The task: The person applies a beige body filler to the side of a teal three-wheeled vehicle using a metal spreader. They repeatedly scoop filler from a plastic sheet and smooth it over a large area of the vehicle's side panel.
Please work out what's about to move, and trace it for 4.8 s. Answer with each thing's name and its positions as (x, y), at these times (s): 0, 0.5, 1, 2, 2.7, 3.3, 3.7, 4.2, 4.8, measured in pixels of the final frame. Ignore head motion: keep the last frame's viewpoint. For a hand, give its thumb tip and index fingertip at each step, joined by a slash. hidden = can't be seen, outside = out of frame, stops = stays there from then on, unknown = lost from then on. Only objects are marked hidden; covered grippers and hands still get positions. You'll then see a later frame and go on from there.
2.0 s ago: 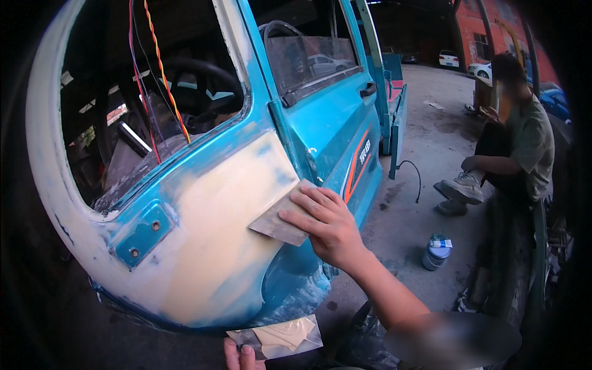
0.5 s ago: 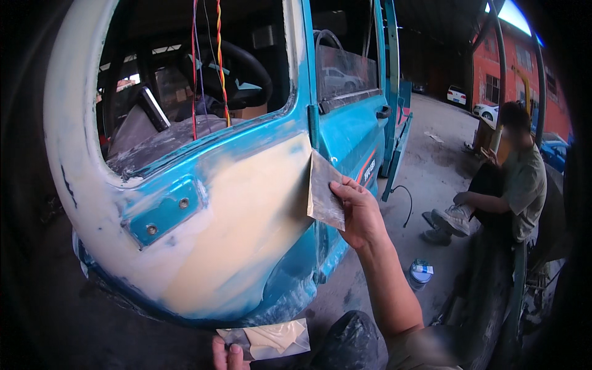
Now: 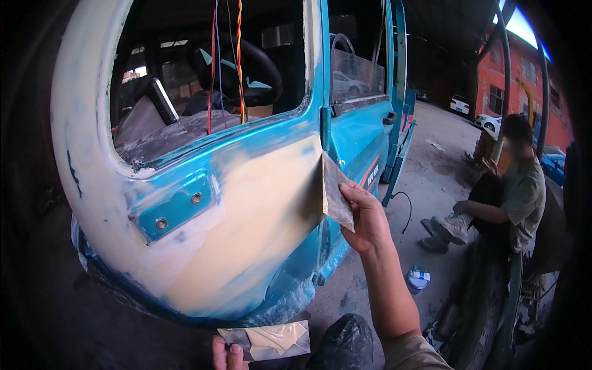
metal spreader blade: (337, 192) (335, 189) (331, 184) (326, 331) (364, 316) (348, 191) (313, 182) (229, 255) (206, 366)
flat sheet with beige filler: (265, 340) (270, 340) (271, 341) (282, 344) (306, 327) (269, 350) (236, 361) (196, 366) (182, 360)
left hand: (244, 351)/(235, 341) (246, 352)/(238, 339) (243, 347)/(242, 337) (249, 339)/(252, 324) (274, 324)/(278, 312) (231, 346)/(234, 331) (206, 352)/(208, 340) (169, 352)/(171, 329) (149, 347)/(151, 327)
right hand: (344, 185)/(338, 181) (344, 181)/(337, 178) (343, 174)/(336, 172) (336, 344)/(322, 339) (366, 329)/(357, 314) (349, 201)/(344, 178) (324, 200)/(317, 174) (236, 291)/(223, 257) outside/(208, 359)

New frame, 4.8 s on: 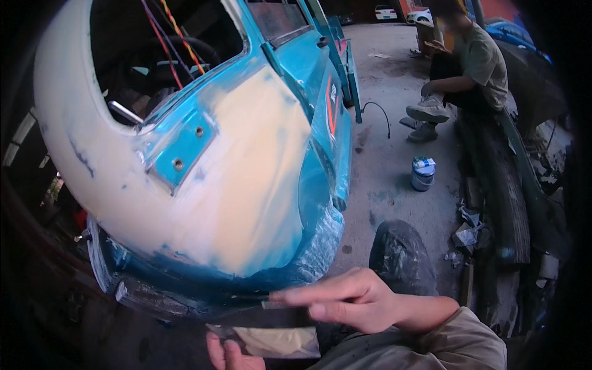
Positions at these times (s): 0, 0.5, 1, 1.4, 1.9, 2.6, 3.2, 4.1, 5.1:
metal spreader blade: (289, 310) (337, 149) (306, 132) (278, 218) (264, 290) (392, 234) (380, 230) (366, 242) (376, 216)
flat sheet with beige filler: (265, 340) (264, 331) (256, 338) (258, 342) (268, 351) (340, 270) (334, 248) (354, 268) (307, 243)
left hand: (228, 348)/(218, 327) (236, 333)/(219, 321) (226, 341)/(217, 325) (239, 340)/(221, 333) (236, 347)/(219, 336) (304, 290)/(293, 272) (324, 273)/(307, 260) (327, 276)/(325, 267) (287, 279)/(263, 265)
right hand: (315, 319)/(285, 299) (343, 144)/(334, 132) (311, 141)/(303, 122) (286, 241)/(273, 206) (274, 318)/(248, 297) (399, 237)/(384, 235) (384, 205)/(384, 213) (384, 252)/(370, 246) (381, 240)/(371, 229)

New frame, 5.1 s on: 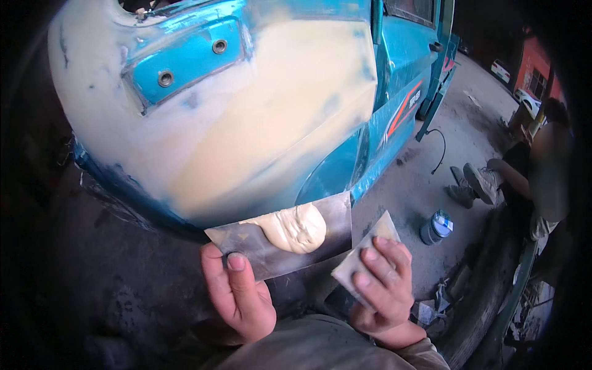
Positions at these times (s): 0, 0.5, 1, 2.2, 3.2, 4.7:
metal spreader blade: (366, 259) (310, 226) (228, 125) (261, 168) (266, 124) (369, 210)
flat sheet with beige filler: (280, 237) (165, 245) (176, 262) (181, 271) (198, 281) (235, 275)
left hand: (234, 261)/(223, 227) (167, 272)/(136, 268) (172, 279)/(145, 276) (163, 284)/(143, 278) (171, 291)/(156, 281) (181, 273)/(177, 245)
right hand: (352, 283)/(351, 271) (302, 260)/(268, 243) (216, 163)/(183, 141) (256, 204)/(221, 186) (257, 162)/(227, 140) (372, 233)/(342, 218)

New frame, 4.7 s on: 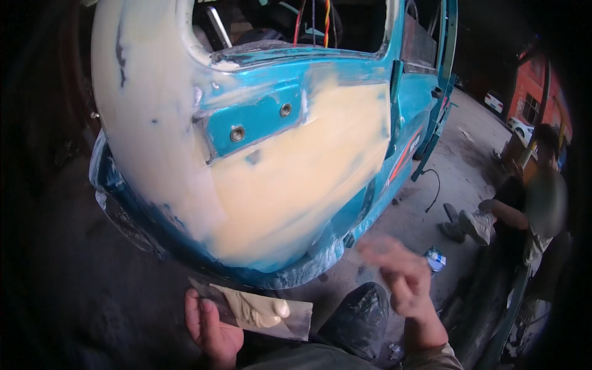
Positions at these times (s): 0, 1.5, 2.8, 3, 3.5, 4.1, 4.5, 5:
metal spreader blade: (381, 254) (354, 255) (347, 102) (343, 100) (340, 104) (341, 126) (345, 142) (346, 90)
flat sheet with beige filler: (253, 311) (251, 293) (212, 301) (218, 302) (236, 311) (241, 309) (245, 312) (248, 313)
left hand: (200, 308)/(194, 281) (197, 308)/(183, 274) (164, 305)/(162, 286) (169, 306)/(168, 289) (199, 307)/(190, 301) (207, 303)/(197, 308) (210, 305)/(197, 302) (218, 308)/(201, 302)
right hand: (383, 274)/(359, 262) (334, 299)/(318, 292) (350, 139)/(332, 102) (348, 135)/(327, 98) (343, 143)/(320, 110) (334, 162)/(319, 132) (343, 177)/(323, 153) (350, 127)/(336, 91)

